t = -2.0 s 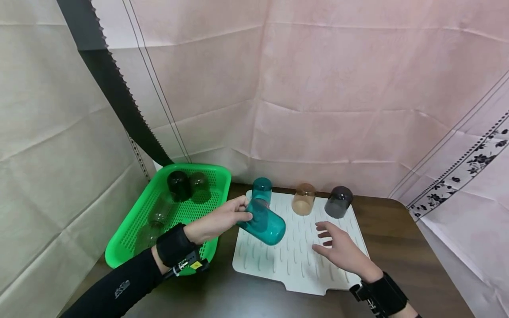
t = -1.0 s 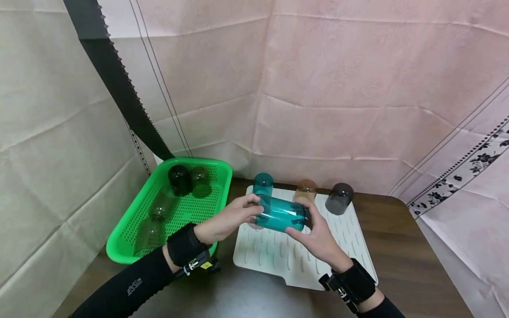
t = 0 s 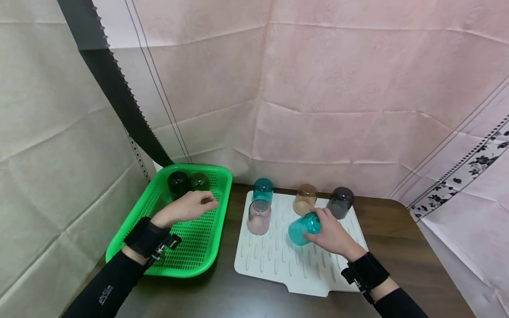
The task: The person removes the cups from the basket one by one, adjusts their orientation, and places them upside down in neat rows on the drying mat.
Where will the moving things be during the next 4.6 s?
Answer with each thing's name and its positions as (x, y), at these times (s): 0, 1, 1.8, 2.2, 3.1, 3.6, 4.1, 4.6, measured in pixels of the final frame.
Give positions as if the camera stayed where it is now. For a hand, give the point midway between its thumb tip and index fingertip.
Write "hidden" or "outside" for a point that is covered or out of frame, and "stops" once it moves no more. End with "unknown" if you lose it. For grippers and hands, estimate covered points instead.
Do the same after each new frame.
amber plastic cup: (200, 185) (200, 185) (200, 185) (200, 185) (200, 188) (201, 192) (200, 203) (210, 201)
left hand: (215, 206) (209, 215) (211, 211) (212, 201) (206, 182) (204, 185) (199, 198) (205, 198)
right hand: (306, 222) (303, 216) (324, 232) (337, 249) (344, 262) (341, 262) (338, 264) (338, 259)

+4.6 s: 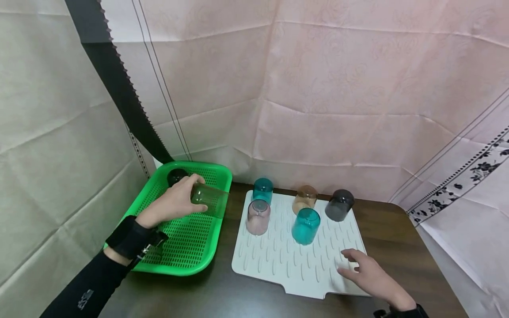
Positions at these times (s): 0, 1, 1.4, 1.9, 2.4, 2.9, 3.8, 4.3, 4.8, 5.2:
amber plastic cup: (210, 200) (262, 242) (268, 240) (270, 240) (271, 240) (283, 233) (335, 219) (350, 223) (345, 227) (345, 230)
left hand: (205, 196) (253, 233) (258, 233) (263, 233) (265, 234) (255, 222) (219, 207) stops
right hand: (337, 261) (295, 245) (281, 243) (272, 243) (271, 244) (285, 236) (334, 221) (349, 223) (343, 227) (346, 230)

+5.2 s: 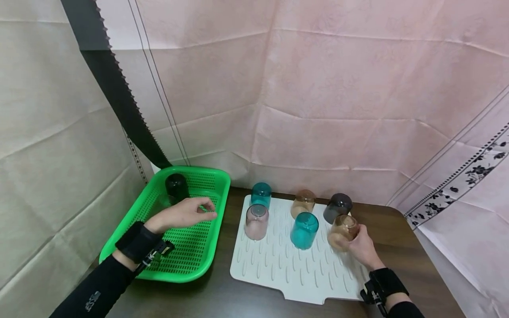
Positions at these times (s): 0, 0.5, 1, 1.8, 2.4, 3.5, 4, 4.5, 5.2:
dark gray plastic cup: (177, 189) (177, 189) (177, 189) (179, 191) (180, 192) (192, 189) (197, 193) (226, 217) (261, 244)
left hand: (214, 214) (215, 217) (202, 201) (184, 182) (186, 181) (192, 181) (193, 185) (219, 209) (253, 235)
right hand: (344, 233) (348, 231) (348, 234) (341, 235) (342, 248) (340, 250) (331, 250) (323, 250) (286, 251)

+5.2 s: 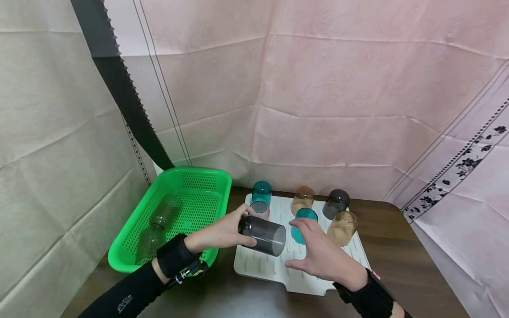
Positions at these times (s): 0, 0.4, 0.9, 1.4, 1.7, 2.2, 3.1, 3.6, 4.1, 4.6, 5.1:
dark gray plastic cup: (262, 235) (268, 238) (269, 236) (270, 241) (272, 247) (263, 250) (255, 248) stops
left hand: (254, 229) (260, 230) (263, 230) (258, 219) (242, 213) (226, 212) (219, 216) (213, 212) (192, 199) (176, 202) (175, 202)
right hand: (286, 243) (276, 241) (272, 240) (273, 245) (273, 251) (260, 254) (251, 249) (256, 247) (275, 248) (299, 257) (310, 264)

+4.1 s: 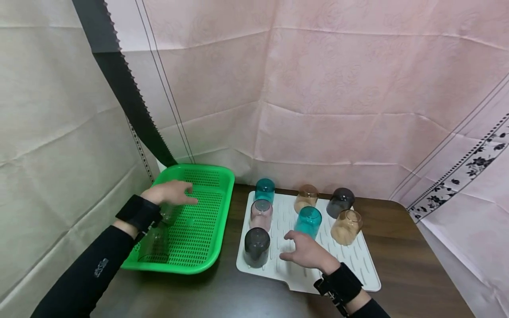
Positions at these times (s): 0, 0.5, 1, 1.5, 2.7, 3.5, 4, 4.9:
clear pink plastic cup: (169, 213) (167, 212) (170, 211) (175, 211) (199, 198) (232, 202) (268, 217) (283, 230)
left hand: (195, 197) (178, 199) (178, 200) (182, 202) (196, 189) (224, 198) (253, 212) (272, 223)
right hand: (278, 247) (302, 257) (313, 263) (311, 264) (315, 261) (314, 247) (295, 232) (290, 229)

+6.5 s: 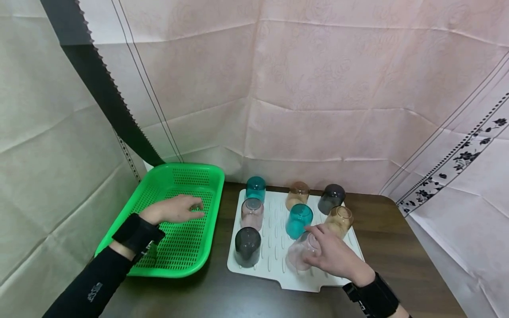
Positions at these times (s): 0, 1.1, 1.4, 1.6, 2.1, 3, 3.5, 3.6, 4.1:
clear pink plastic cup: (141, 252) (141, 252) (141, 252) (141, 252) (141, 252) (143, 249) (148, 248) (151, 247) (165, 235)
left hand: (203, 214) (196, 221) (195, 221) (193, 221) (180, 223) (158, 229) (163, 229) (165, 227) (173, 218)
right hand: (301, 244) (293, 248) (294, 250) (294, 251) (304, 255) (320, 254) stops

